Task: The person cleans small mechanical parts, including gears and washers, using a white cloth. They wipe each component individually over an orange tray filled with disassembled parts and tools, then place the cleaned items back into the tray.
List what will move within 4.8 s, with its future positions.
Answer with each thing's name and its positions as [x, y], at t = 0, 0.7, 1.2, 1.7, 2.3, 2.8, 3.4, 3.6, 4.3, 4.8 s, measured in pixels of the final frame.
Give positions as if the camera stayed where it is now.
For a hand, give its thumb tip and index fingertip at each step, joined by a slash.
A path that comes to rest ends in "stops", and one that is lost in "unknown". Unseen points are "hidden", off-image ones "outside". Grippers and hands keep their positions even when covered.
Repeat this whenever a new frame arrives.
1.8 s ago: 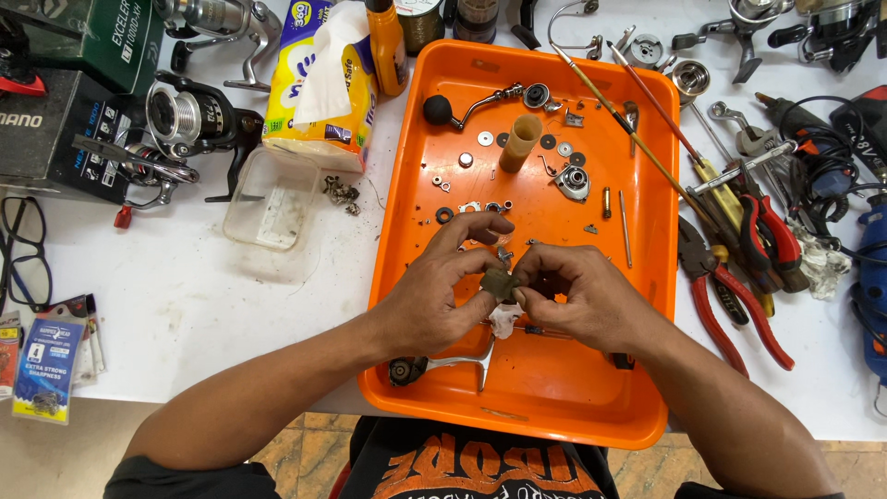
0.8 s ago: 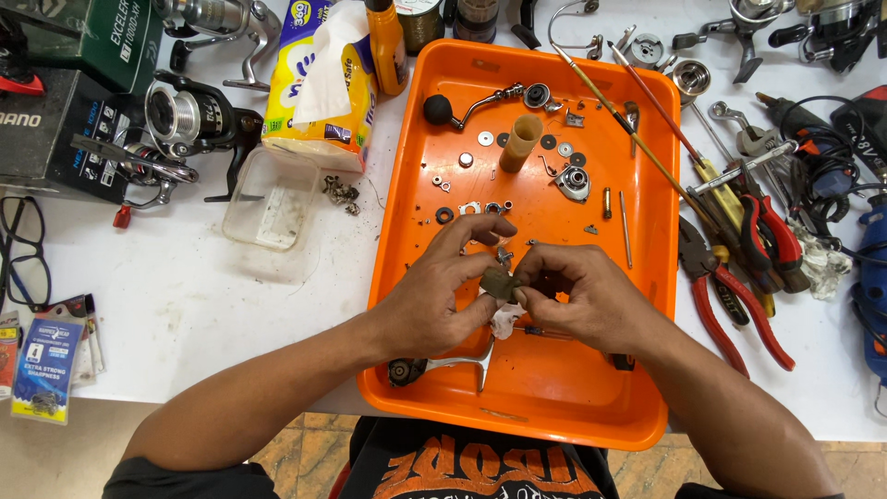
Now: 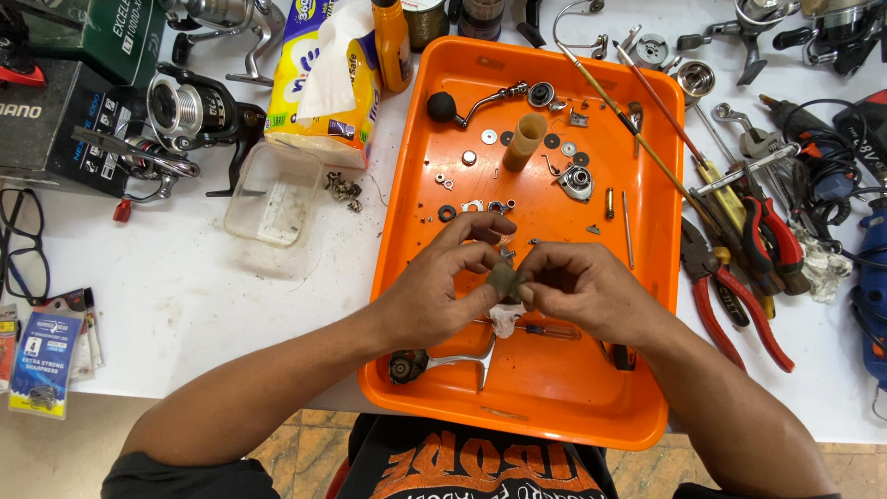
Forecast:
dark sandpaper strip: [503, 280] [503, 282] [500, 281] [502, 283] [504, 281] [503, 284] [507, 288] [507, 277] [518, 300] [513, 298]

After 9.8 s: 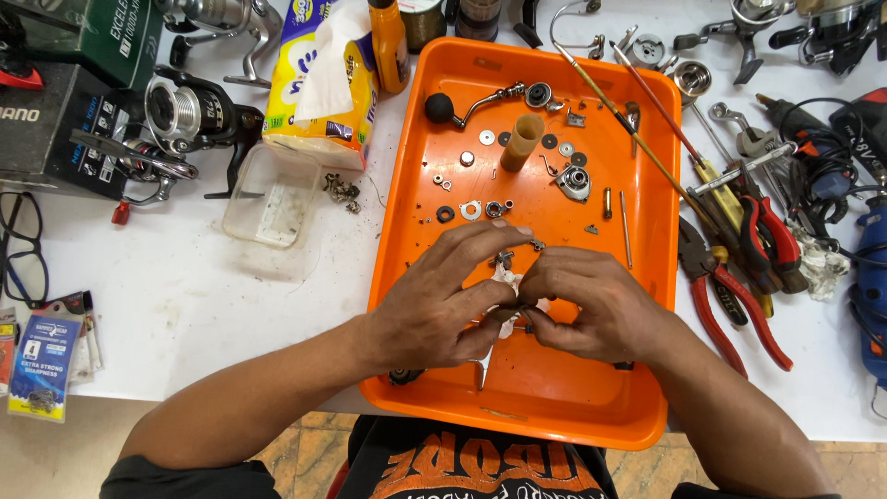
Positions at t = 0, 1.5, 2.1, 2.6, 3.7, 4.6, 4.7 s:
dark sandpaper strip: [520, 309] [515, 309] [513, 282] [537, 344] [511, 379] stops
crumpled white cloth: [507, 294] [507, 294] [507, 294] [507, 294] [502, 309] [520, 269] [518, 277]
left hand: [511, 304]/[513, 297] [505, 294]/[511, 294] [509, 296]/[514, 300] [484, 254]/[483, 252] [500, 285]/[497, 282] [498, 280]/[497, 278] [493, 273]/[491, 274]
right hand: [517, 305]/[510, 306] [518, 302]/[512, 303] [528, 297]/[522, 297] [558, 341]/[562, 349] [520, 310]/[529, 305] [534, 274]/[523, 265] [530, 279]/[519, 273]

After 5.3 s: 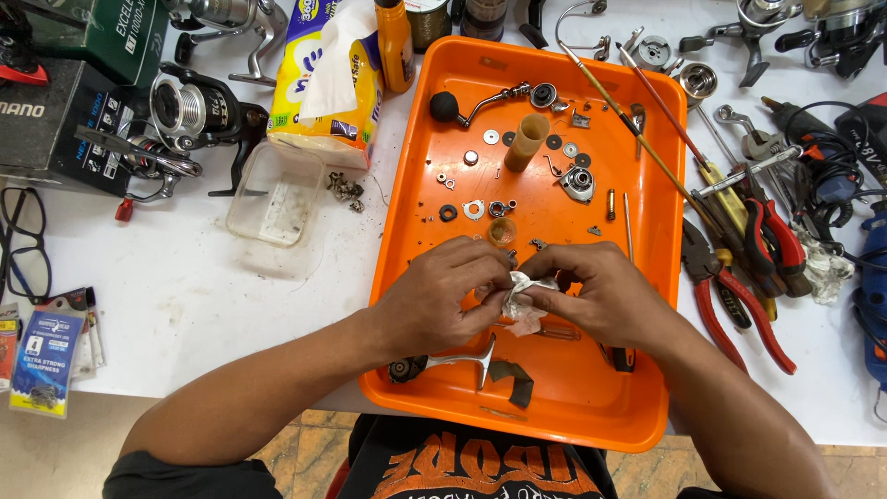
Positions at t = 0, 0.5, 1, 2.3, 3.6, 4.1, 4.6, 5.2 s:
crumpled white cloth: [525, 302] [537, 290] [518, 289] [517, 307] [487, 257] [490, 268] [511, 309] [527, 304]
left hand: [507, 285]/[507, 291] [511, 301]/[517, 265] [508, 285]/[503, 287] [512, 294]/[512, 299] [494, 257]/[488, 212] [487, 260]/[484, 249] [515, 303]/[527, 292] [517, 302]/[514, 275]
right hand: [524, 294]/[521, 278] [541, 278]/[531, 276] [531, 291]/[538, 253] [527, 282]/[518, 276] [580, 240]/[577, 232] [596, 223]/[607, 239] [521, 303]/[528, 299] [526, 286]/[526, 282]

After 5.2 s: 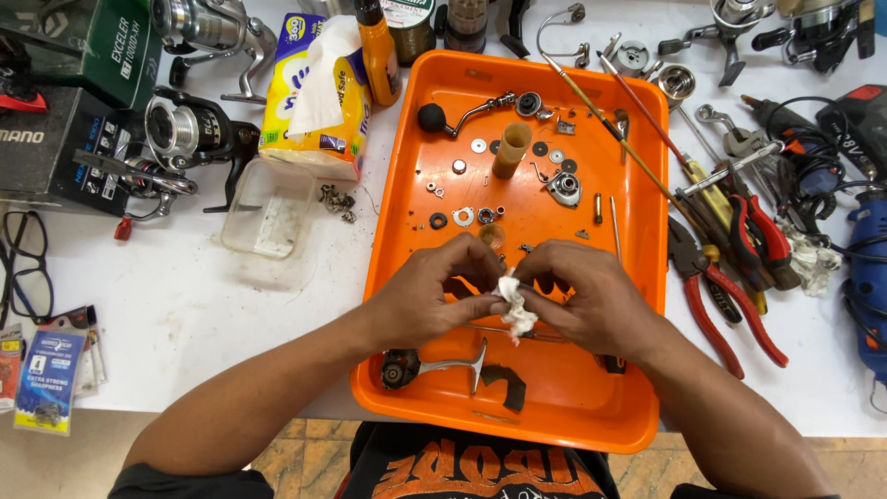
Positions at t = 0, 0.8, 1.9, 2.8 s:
crumpled white cloth: [514, 306] [594, 339] [596, 380] [596, 380]
left hand: [506, 304]/[502, 278] [447, 222]/[446, 214] [450, 219]/[447, 205] [430, 182]/[429, 174]
right hand: [514, 289]/[514, 285] [579, 334]/[570, 329] [549, 291]/[542, 269] [526, 320]/[535, 311]

